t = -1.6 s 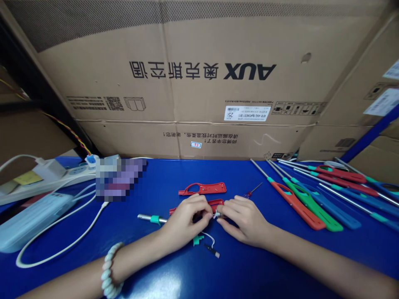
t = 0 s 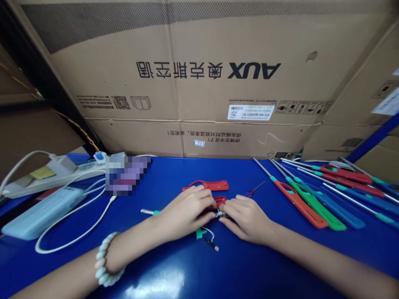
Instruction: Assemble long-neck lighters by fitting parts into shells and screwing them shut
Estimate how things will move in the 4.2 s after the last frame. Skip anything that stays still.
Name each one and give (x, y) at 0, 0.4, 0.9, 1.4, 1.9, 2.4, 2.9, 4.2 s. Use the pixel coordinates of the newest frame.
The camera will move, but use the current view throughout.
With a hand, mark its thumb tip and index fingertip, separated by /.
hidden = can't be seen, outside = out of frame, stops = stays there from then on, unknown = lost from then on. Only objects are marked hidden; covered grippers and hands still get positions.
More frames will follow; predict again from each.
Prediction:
red lighter bottom shell half: (218, 202) (208, 205) (209, 206) (211, 212) (213, 213) (213, 213) (213, 213) (214, 216)
metal lighter neck with green collar and wires: (155, 213) (185, 219) (187, 223) (196, 221) (188, 210) stops
clear lighter fuel tank: (222, 213) (221, 209) (219, 218) (224, 215) (225, 203) (225, 208) stops
black piezo igniter: (212, 245) (212, 245) (212, 245) (218, 248) (210, 235) (210, 233) (212, 230) (209, 236)
left hand: (214, 212)/(214, 214) (190, 210)/(191, 215) (184, 221)/(188, 223) (191, 219)/(201, 222) (185, 208)/(196, 212) (187, 211)/(192, 214) (190, 207)/(193, 212) (190, 211)/(200, 214)
right hand: (222, 217)/(223, 216) (222, 214)/(220, 210) (223, 222)/(218, 220) (227, 218)/(225, 219) (226, 208)/(220, 200) (220, 211)/(222, 209) (219, 212)/(223, 212) (224, 211)/(222, 213)

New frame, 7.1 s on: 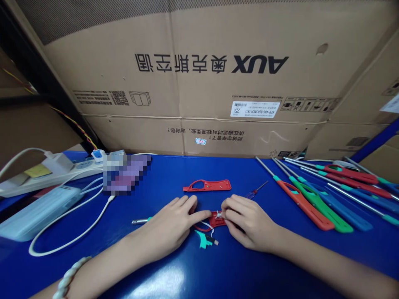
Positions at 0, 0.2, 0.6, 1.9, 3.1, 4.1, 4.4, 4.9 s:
metal lighter neck with green collar and wires: (147, 221) (146, 221) (144, 222) (137, 223) stops
green plastic trigger: (203, 240) (203, 240) (203, 240) (203, 240) (203, 242) (202, 218) stops
black piezo igniter: (211, 240) (211, 240) (211, 240) (211, 240) (212, 240) (214, 218) stops
left hand: (189, 220)/(212, 217) (190, 220)/(211, 217) (190, 219)/(212, 215) (163, 177)/(168, 167) (201, 235)/(198, 236) (197, 217)/(205, 215) (201, 216)/(205, 217) (202, 213)/(204, 216)
right hand: (228, 218)/(226, 224) (228, 224)/(224, 222) (231, 224)/(225, 224) (229, 221)/(227, 225) (220, 241)/(221, 245) (225, 223)/(225, 230) (226, 218)/(226, 225) (225, 215)/(225, 222)

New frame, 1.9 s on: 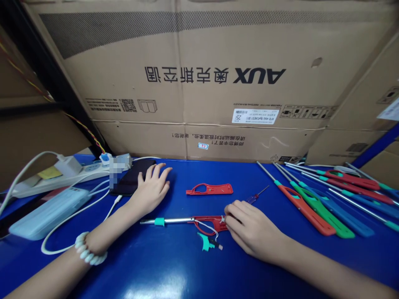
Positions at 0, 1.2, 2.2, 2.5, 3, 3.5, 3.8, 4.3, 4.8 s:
green plastic trigger: (206, 243) (206, 244) (205, 220) (206, 221) (207, 219) (211, 220) stops
black piezo igniter: (216, 244) (215, 242) (217, 221) stops
left hand: (167, 180)/(171, 171) (204, 237)/(201, 238) (201, 218)/(208, 217) (204, 218)/(208, 220) (205, 216)/(207, 218) (209, 217)/(213, 218) (208, 215)/(217, 216) (207, 213)/(216, 216) (209, 217)/(213, 221)
right hand: (231, 224)/(229, 228) (223, 244)/(223, 247) (227, 225)/(228, 233) (228, 220)/(228, 227) (227, 218)/(227, 225) stops

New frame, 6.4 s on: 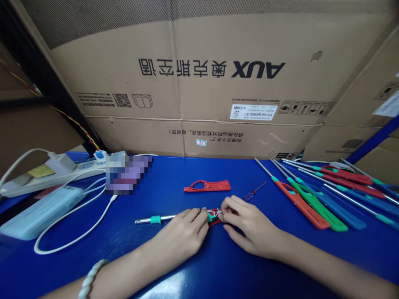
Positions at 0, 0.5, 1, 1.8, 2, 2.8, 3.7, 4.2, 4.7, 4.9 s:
red lighter bottom shell half: (214, 221) (218, 219) (224, 218) (221, 219) (221, 219) (221, 219) (221, 219) (221, 219) (217, 221) (217, 221)
red lighter cover shell half: (209, 186) (209, 186) (209, 186) (213, 187) (212, 187) (213, 189) (218, 193) (219, 212) stops
metal lighter neck with green collar and wires: (165, 218) (167, 211) (167, 209) (186, 209) (186, 209) (186, 209) (186, 209) (186, 209) (179, 207) (178, 207)
left hand: (202, 227)/(207, 221) (206, 223)/(206, 221) (207, 222)/(210, 219) (193, 198)/(199, 196) (190, 193)/(196, 192) (191, 193)/(197, 192) (193, 196)/(205, 191) (197, 209)/(205, 204) (196, 207)/(201, 207) (195, 207)/(200, 207)
right hand: (227, 224)/(224, 228) (227, 215)/(225, 221) (225, 208)/(224, 213) (229, 193)/(223, 191) (230, 193)/(225, 194) (232, 192)/(227, 195) (244, 195)/(228, 183) (229, 218)/(224, 208) (226, 222)/(222, 210) (225, 223)/(222, 210)

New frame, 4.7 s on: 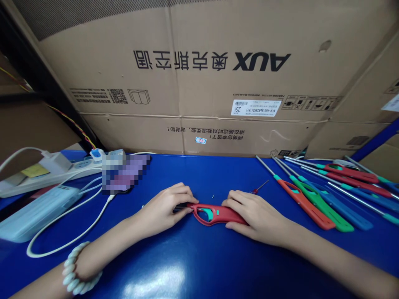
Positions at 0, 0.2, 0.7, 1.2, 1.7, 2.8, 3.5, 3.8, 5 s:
red lighter bottom shell half: (218, 222) (218, 222) (218, 221) (217, 221) (218, 222) (216, 217) (222, 202) (215, 217) (214, 214)
red lighter cover shell half: (219, 214) (219, 214) (219, 215) (218, 215) (219, 216) (216, 213) (222, 200) (215, 215) (214, 211)
metal lighter neck with green collar and wires: (177, 208) (177, 208) (177, 208) (145, 205) (145, 207) (150, 207) (187, 195) (153, 212) (155, 205)
left hand: (195, 207)/(201, 207) (194, 208)/(200, 208) (195, 208)/(200, 209) (194, 208)/(197, 211) (196, 211)/(196, 212) (202, 212)/(202, 211) (182, 194)/(174, 195) (198, 211)/(191, 215) (203, 214)/(200, 212)
right hand: (227, 223)/(223, 210) (226, 224)/(223, 210) (227, 225)/(222, 210) (225, 222)/(220, 206) (223, 222)/(221, 207) (223, 222)/(224, 213) (231, 208)/(236, 209) (225, 217)/(228, 218) (228, 213)/(219, 209)

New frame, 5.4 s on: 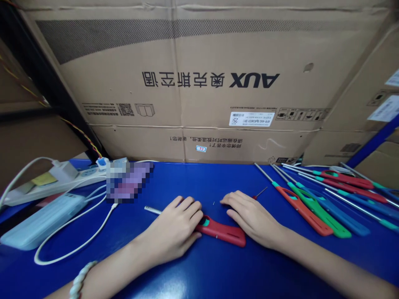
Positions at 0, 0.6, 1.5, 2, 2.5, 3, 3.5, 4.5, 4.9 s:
red lighter bottom shell half: (219, 232) (211, 223) (212, 224) stops
red lighter cover shell half: (219, 237) (212, 229) (213, 229) stops
metal lighter neck with green collar and wires: (155, 211) (145, 221) (139, 229) stops
small purple-handled screwdriver: (256, 196) (256, 196) (256, 196) (256, 196) (256, 196) (256, 196) (256, 196) (247, 189) (246, 190)
tiny screw: (213, 203) (220, 208) (222, 216) (222, 216) (221, 218) (222, 218) (222, 218) hidden hidden
left hand: (202, 228)/(205, 221) (204, 228)/(210, 225) (205, 229)/(210, 227) (205, 229)/(210, 227) (206, 230)/(211, 228) stops
right hand: (227, 211)/(220, 205) (228, 210)/(219, 211) (222, 211)/(224, 219) (227, 214)/(222, 222) (227, 217)/(222, 223) (226, 218)/(224, 224) (229, 219)/(224, 225) (248, 188)/(245, 189) (247, 190)/(243, 191)

